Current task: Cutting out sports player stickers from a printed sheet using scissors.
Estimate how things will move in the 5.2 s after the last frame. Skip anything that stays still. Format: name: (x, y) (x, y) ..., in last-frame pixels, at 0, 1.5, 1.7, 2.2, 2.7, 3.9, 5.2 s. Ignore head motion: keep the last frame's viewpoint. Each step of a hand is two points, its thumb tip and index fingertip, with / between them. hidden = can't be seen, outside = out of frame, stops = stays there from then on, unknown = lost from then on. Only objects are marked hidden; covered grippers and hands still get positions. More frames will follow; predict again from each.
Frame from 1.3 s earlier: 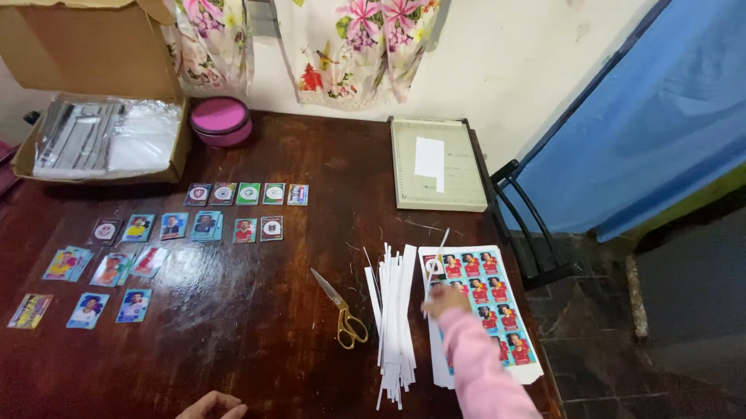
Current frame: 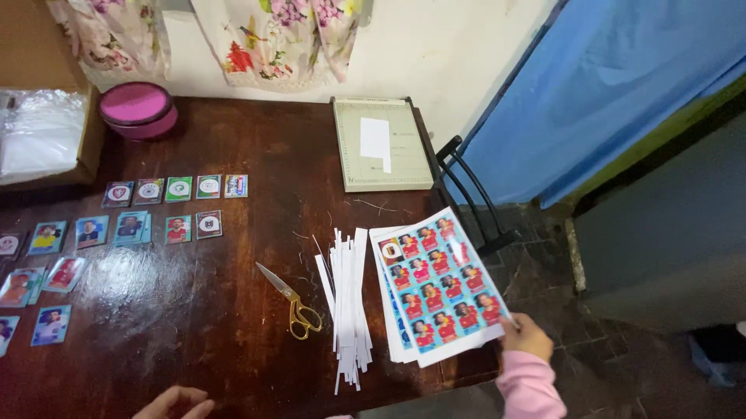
sticker sheet of red-shirted players: (441, 286) (20, 322) (23, 306) outside (140, 362) (269, 307) (238, 317)
gold-handled scissors: (293, 300) (293, 300) (293, 300) (296, 284) (300, 297) (399, 304) (353, 312)
left hand: (209, 402)/(201, 400) (138, 355)/(134, 350) (128, 342)/(124, 335) (87, 405)/(91, 407) (203, 399)/(209, 397) (305, 354)/(309, 355) (281, 363)/(284, 366)
right hand: (500, 318)/(508, 316) (396, 300)/(418, 283) (409, 301)/(429, 284) (310, 317)/(315, 301) (322, 321)/(331, 311) (387, 339)/(390, 335) (351, 349)/(355, 346)

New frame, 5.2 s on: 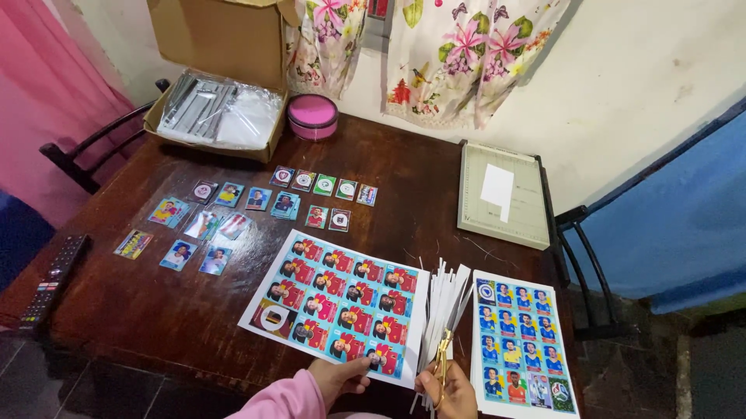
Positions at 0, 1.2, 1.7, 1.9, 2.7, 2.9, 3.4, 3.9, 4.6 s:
sticker sheet of red-shirted players: (338, 305) (327, 310) (323, 310) (321, 311) (322, 311) (321, 311) (310, 291) (242, 229) (262, 240)
gold-handled scissors: (446, 338) (438, 335) (433, 334) (431, 335) (432, 335) (431, 335) (435, 334) (391, 331) (406, 324)
left hand: (367, 359)/(366, 363) (361, 363)/(361, 365) (359, 363)/(359, 368) (355, 365)/(355, 368) (356, 364)/(356, 367) (355, 365)/(355, 368) (347, 344)/(346, 346) (325, 275)/(326, 267) (354, 300)/(352, 289)
right hand: (425, 373)/(429, 372) (418, 375)/(422, 374) (415, 375)/(418, 371) (413, 373)/(417, 371) (415, 374)/(417, 371) (413, 375)/(417, 372) (417, 375)/(420, 371) (399, 384)/(394, 378) (421, 386)/(399, 371)

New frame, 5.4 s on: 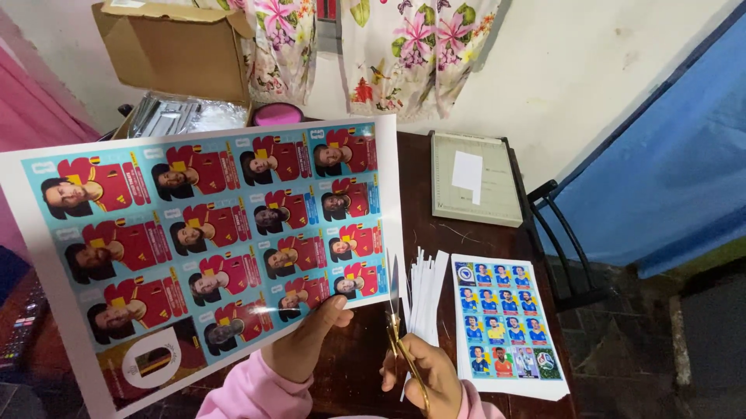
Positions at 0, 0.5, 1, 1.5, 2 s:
sticker sheet of red-shirted players: (227, 250) (229, 252) (232, 254) (228, 255) (240, 259)
right hand: (414, 389)/(389, 366) (411, 386)/(391, 367) (396, 383)/(401, 376) (388, 382)/(397, 375) (394, 385)/(399, 372)

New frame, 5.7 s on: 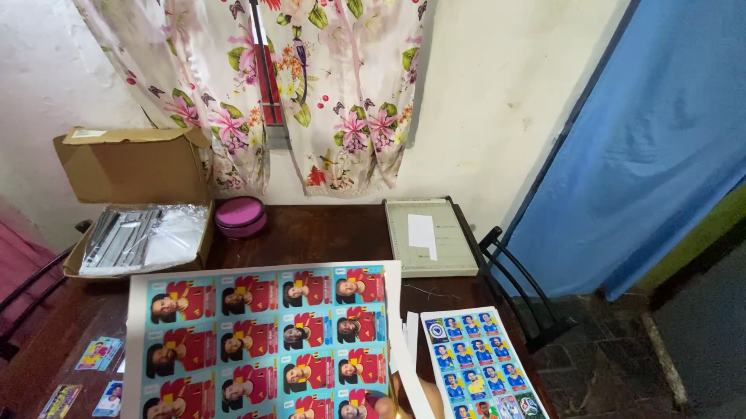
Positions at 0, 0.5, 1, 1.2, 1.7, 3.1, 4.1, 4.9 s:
sticker sheet of red-shirted players: hidden hidden (294, 377) (290, 374) (346, 336) (293, 249) (288, 250) (284, 254)
gold-handled scissors: hidden hidden (389, 378) (389, 391) (430, 304) (408, 387) stops

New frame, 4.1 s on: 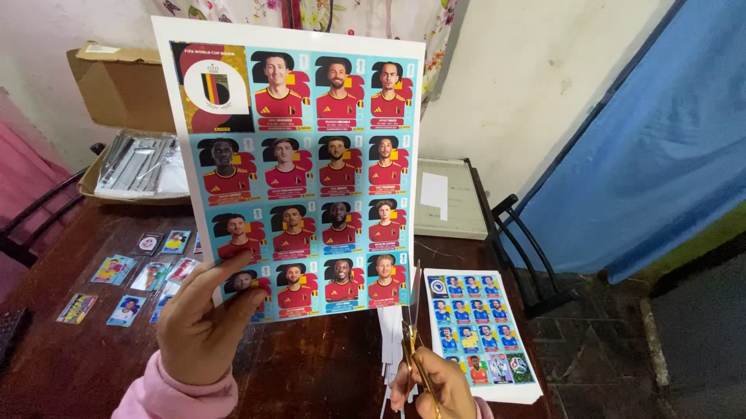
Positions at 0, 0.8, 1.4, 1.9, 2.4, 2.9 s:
sticker sheet of red-shirted players: (305, 184) (301, 188) (299, 205) (312, 246) (301, 252) (297, 262)
gold-handled scissors: (410, 334) (411, 336) (406, 337) (406, 352) (401, 356) (395, 336)
left hand: (262, 293)/(245, 256) (261, 297)/(242, 259) (257, 307)/(240, 270) (262, 333)/(253, 299) (257, 338)/(242, 307) (250, 338)/(247, 313)
right hand: (428, 401)/(400, 383) (410, 394)/(415, 386) (402, 385)/(409, 380) (399, 366)/(405, 369) (395, 377)/(405, 375) (395, 370)/(405, 374)

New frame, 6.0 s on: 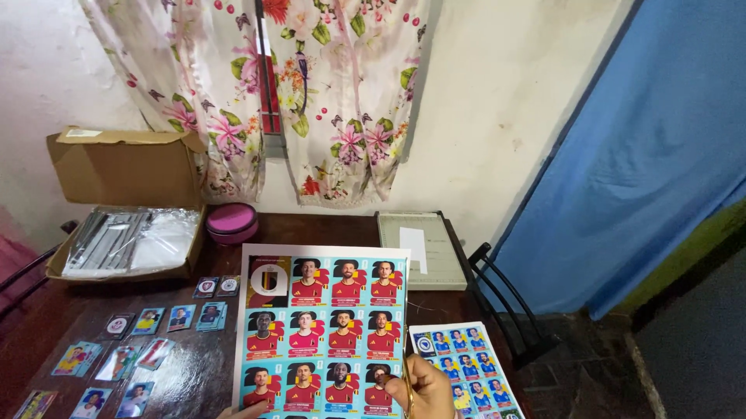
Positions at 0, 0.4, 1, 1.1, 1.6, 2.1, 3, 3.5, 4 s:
sticker sheet of red-shirted players: hidden (331, 368) (311, 366) (319, 359) (294, 287) (289, 276) (287, 276) (288, 277) (282, 278)
gold-handled scissors: (406, 361) (403, 358) (407, 272) (398, 270) (433, 273) (410, 373) (408, 372) (409, 368) (407, 362)
right hand: (388, 379)/(389, 374) (389, 377)/(401, 390) (397, 315)/(405, 305) (393, 315)/(400, 306) (415, 318)/(418, 319) outside/(401, 416) outside/(400, 406) outside/(409, 415) outside

